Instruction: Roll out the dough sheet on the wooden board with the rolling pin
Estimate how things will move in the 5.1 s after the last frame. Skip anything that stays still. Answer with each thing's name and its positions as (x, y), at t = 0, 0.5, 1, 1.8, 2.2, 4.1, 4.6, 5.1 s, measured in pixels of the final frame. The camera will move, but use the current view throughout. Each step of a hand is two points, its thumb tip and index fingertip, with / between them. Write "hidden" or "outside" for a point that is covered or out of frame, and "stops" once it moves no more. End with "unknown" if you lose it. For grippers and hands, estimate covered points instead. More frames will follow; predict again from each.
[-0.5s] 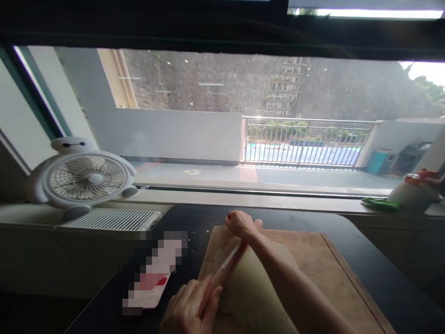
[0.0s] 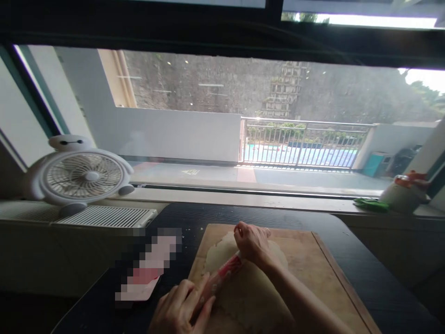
wooden rolling pin with red and white label: (226, 271) (220, 259) (248, 251) (248, 247) (248, 236) (253, 233) (254, 241) (253, 234)
left hand: (212, 299)/(210, 275) (205, 290)/(204, 273) (233, 237)/(228, 242) (238, 238)/(234, 238) (239, 221)/(235, 222) (245, 219)/(238, 218) (247, 229)/(241, 229) (248, 219)/(240, 217)
right hand: (239, 228)/(237, 234) (224, 221)/(224, 226) (269, 235)/(267, 239) (266, 234)/(269, 240) (267, 231)/(270, 238) stops

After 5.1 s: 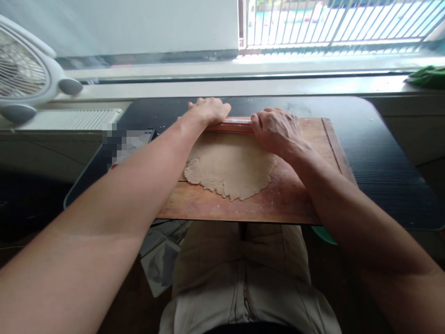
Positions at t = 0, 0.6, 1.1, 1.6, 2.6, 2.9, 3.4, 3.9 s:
wooden rolling pin with red and white label: (236, 125) (236, 130) (235, 129) (236, 124) (236, 122) (234, 129) (236, 123) (233, 136)
left hand: (231, 108)/(223, 109) (227, 114)/(222, 117) (224, 113)/(220, 117) (225, 110)/(221, 113) (227, 108)/(221, 111) (222, 114)/(219, 121) (223, 109)/(219, 108) (219, 124)/(219, 121)
right hand: (253, 115)/(257, 124) (249, 118)/(254, 130) (245, 123)/(250, 130) (250, 122)/(252, 126) (254, 124)/(249, 124) (249, 127)/(249, 134) (254, 113)/(258, 124) (244, 129)/(249, 131)

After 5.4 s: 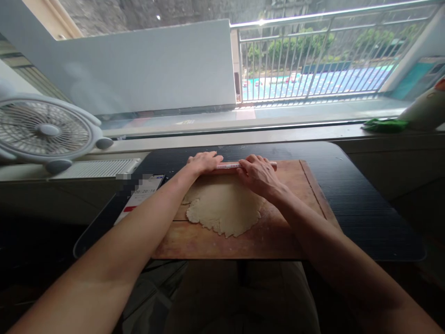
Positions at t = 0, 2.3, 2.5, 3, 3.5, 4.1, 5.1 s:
wooden rolling pin with red and white label: (230, 168) (228, 179) (227, 189) (229, 170) (229, 175) (228, 167) (228, 167)
right hand: (239, 168)/(243, 170) (241, 169)/(241, 174) (242, 177)/(241, 182) (239, 151)/(242, 157) (240, 160)/(243, 157) (239, 148)/(242, 148) (238, 145)/(241, 149)

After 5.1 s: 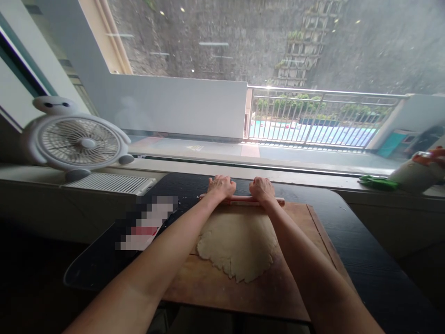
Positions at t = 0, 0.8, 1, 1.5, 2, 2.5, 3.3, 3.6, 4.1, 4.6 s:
wooden rolling pin with red and white label: (241, 200) (242, 207) (242, 202) (241, 202) (241, 199) (241, 201) (244, 220) (243, 217) (243, 223) (243, 218)
left hand: (233, 182)/(230, 182) (235, 194)/(232, 192) (234, 186)/(231, 187) (232, 187)/(229, 187) (232, 183)/(230, 179) (233, 186)/(230, 184) (233, 205)/(231, 205) (233, 199)/(230, 199) (229, 208)/(228, 201) (230, 201)/(228, 199)
right hand: (254, 182)/(255, 185) (255, 192)/(256, 197) (254, 186)/(254, 191) (254, 187)/(254, 195) (253, 184)/(255, 189) (253, 187)/(256, 189) (262, 213)/(263, 217) (260, 205)/(261, 210) (260, 210)/(261, 217) (258, 200)/(260, 210)

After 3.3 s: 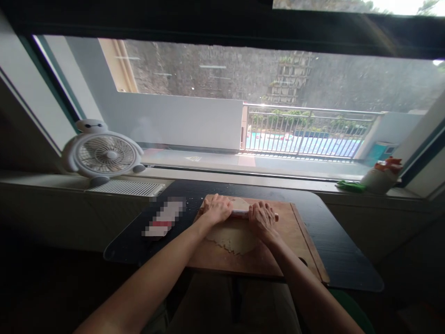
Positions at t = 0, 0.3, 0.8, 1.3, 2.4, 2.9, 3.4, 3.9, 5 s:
wooden rolling pin with red and white label: (239, 214) (239, 212) (239, 216) (239, 212) (239, 219) (239, 220) (239, 233) (239, 219) (238, 234)
right hand: (253, 207)/(254, 211) (252, 202)/(253, 207) (252, 206)/(253, 212) (250, 198)/(252, 207) (249, 208)/(250, 212) (250, 206)/(251, 212) (252, 219)/(253, 228) (248, 206)/(251, 211) (252, 216)/(253, 224)

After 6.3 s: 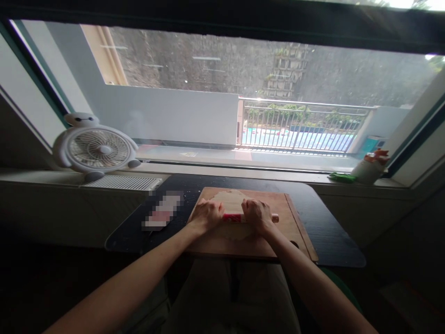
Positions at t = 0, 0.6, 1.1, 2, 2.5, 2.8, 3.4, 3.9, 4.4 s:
left hand: (223, 204)/(220, 212) (226, 205)/(223, 210) (226, 202)/(221, 208) (224, 212)/(220, 216) (227, 203)/(223, 207) (225, 209)/(222, 214) (226, 188)/(223, 194) (224, 203)/(222, 205) (222, 214)/(219, 219)
right hand: (246, 202)/(248, 210) (247, 199)/(248, 207) (248, 205)/(249, 209) (251, 208)/(253, 216) (244, 202)/(245, 206) (246, 207)/(248, 214) (245, 193)/(248, 200) (250, 201)/(250, 206) (250, 211)/(252, 219)

